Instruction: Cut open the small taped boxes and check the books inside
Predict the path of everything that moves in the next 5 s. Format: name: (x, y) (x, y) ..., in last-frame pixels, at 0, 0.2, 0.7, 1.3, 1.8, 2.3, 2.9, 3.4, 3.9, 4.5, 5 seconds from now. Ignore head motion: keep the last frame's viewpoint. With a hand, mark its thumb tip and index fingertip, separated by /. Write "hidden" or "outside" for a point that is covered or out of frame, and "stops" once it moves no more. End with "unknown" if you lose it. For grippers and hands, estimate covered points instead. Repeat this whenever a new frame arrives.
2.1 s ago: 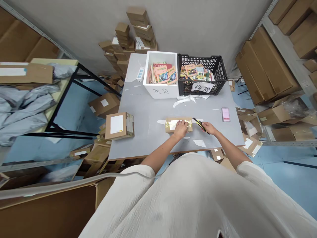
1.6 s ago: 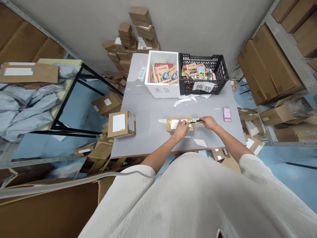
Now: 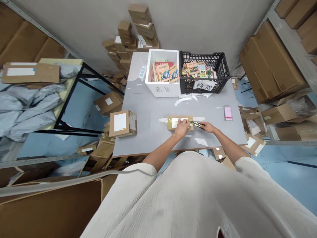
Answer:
small taped cardboard box: (180, 124) (180, 123) (180, 123) (181, 122) (181, 122) (181, 123) (184, 124) (186, 120) (187, 119) (188, 123) (188, 117)
black and yellow utility knife: (198, 125) (198, 125) (204, 124) (199, 126) (200, 124) (203, 121) (198, 118) (201, 122) (198, 122) (203, 117) (202, 114)
left hand: (187, 130)/(190, 124) (187, 130)/(190, 124) (186, 122)/(187, 115) (186, 122)/(188, 115) (186, 121)/(187, 115) (185, 126)/(183, 117) (176, 127)/(172, 119) (178, 127)/(172, 120) (178, 128)/(177, 123) (176, 125)/(175, 120) (180, 129)/(183, 119)
right hand: (198, 126)/(199, 128) (200, 127)/(200, 129) (204, 125)/(204, 126) (202, 128)/(199, 124) (201, 127)/(199, 122) (202, 124)/(202, 121) (196, 121)/(197, 119) (199, 124)/(200, 124) (197, 122)/(198, 124) (201, 118)/(202, 119) (201, 115)/(201, 114)

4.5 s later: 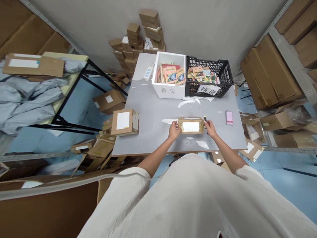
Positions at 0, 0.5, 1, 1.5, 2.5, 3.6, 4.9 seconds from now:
small taped cardboard box: (191, 126) (191, 119) stops
black and yellow utility knife: (206, 120) (205, 117) (192, 118) (189, 118) (189, 117) (200, 119) (213, 120)
left hand: (179, 126)/(178, 121) (183, 131)/(186, 121) (182, 131)/(186, 122) (182, 132)/(186, 123) (181, 130)/(185, 121) (181, 127)/(183, 122) (194, 128)/(194, 121)
right hand: (204, 121)/(205, 122) (204, 118)/(204, 117) (192, 118)/(191, 120) (190, 118)/(190, 120) (188, 117)/(190, 119) (200, 119)/(201, 120) (214, 123)/(214, 124)

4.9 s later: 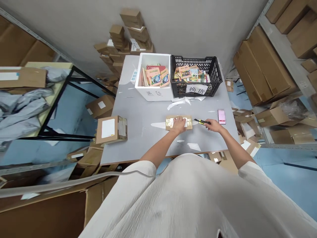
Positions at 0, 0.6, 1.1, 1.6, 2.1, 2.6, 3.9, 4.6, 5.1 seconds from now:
black and yellow utility knife: (203, 122) (196, 120) (197, 120) (202, 128) (203, 124) (199, 125) (205, 122) (187, 118) (191, 117)
left hand: (185, 130)/(185, 123) (184, 131)/(185, 123) (184, 131)/(185, 123) (184, 131)/(185, 123) (184, 124)/(185, 119) (184, 124)/(186, 115) (185, 125)/(185, 117) (175, 131)/(174, 125) (181, 124)/(181, 119)
right hand: (204, 125)/(204, 125) (200, 120)/(198, 121) (200, 121)/(199, 122) (199, 129)/(202, 131) (201, 124)/(202, 125) (200, 128)/(198, 124) (206, 124)/(204, 120) (187, 121)/(187, 119) (190, 120)/(191, 118)

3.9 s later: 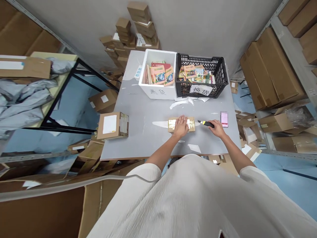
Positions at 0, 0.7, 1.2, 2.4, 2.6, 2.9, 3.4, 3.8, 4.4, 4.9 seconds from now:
black and yellow utility knife: (207, 124) (189, 119) (193, 118) (202, 123) (197, 128) (198, 122) (200, 124) (197, 122) stops
left hand: (187, 126)/(187, 117) (176, 132)/(175, 125) (182, 125)/(183, 119) (186, 130)/(189, 122) stops
right hand: (208, 126)/(206, 122) (189, 122)/(189, 119) (192, 121)/(193, 119) (199, 120)/(200, 122) (193, 123)/(195, 125) (198, 122)/(198, 126) (202, 126)/(201, 126) (199, 123)/(197, 123) (200, 128)/(202, 129) (199, 128)/(200, 129)

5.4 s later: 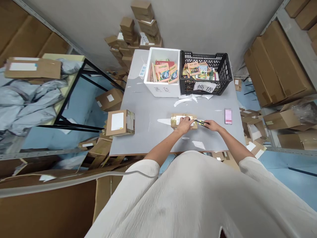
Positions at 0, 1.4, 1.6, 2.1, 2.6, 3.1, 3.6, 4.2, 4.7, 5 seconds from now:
black and yellow utility knife: (202, 122) (202, 121) (201, 120) (204, 122) (205, 121) (204, 123) (209, 124) (203, 125) stops
left hand: (190, 128)/(193, 122) (193, 128)/(196, 121) (193, 128)/(195, 121) (194, 129)/(196, 122) (193, 128)/(196, 121) (194, 128)/(195, 121) (194, 127)/(196, 118) (187, 121)/(190, 115) stops

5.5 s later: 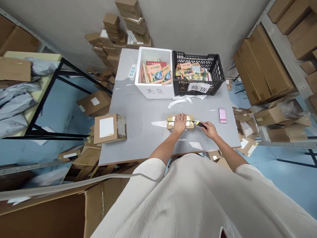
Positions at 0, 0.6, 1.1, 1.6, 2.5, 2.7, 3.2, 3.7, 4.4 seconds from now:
black and yellow utility knife: (201, 124) (201, 123) (202, 122) (209, 122) (209, 127) stops
left hand: (184, 122)/(186, 115) (184, 123)/(186, 114) (184, 122)/(185, 115) (184, 123)/(184, 115) (174, 126)/(170, 119) (175, 125)/(171, 119) (176, 129)/(172, 121) (175, 130)/(175, 123) (175, 135)/(176, 129)
right hand: (202, 127)/(200, 123) (201, 126)/(199, 122) (203, 123)/(201, 119) (209, 126)/(209, 123) (195, 122)/(193, 119) (197, 121)/(195, 118) (197, 117)/(196, 114) (195, 119)/(193, 116) (192, 122)/(192, 117)

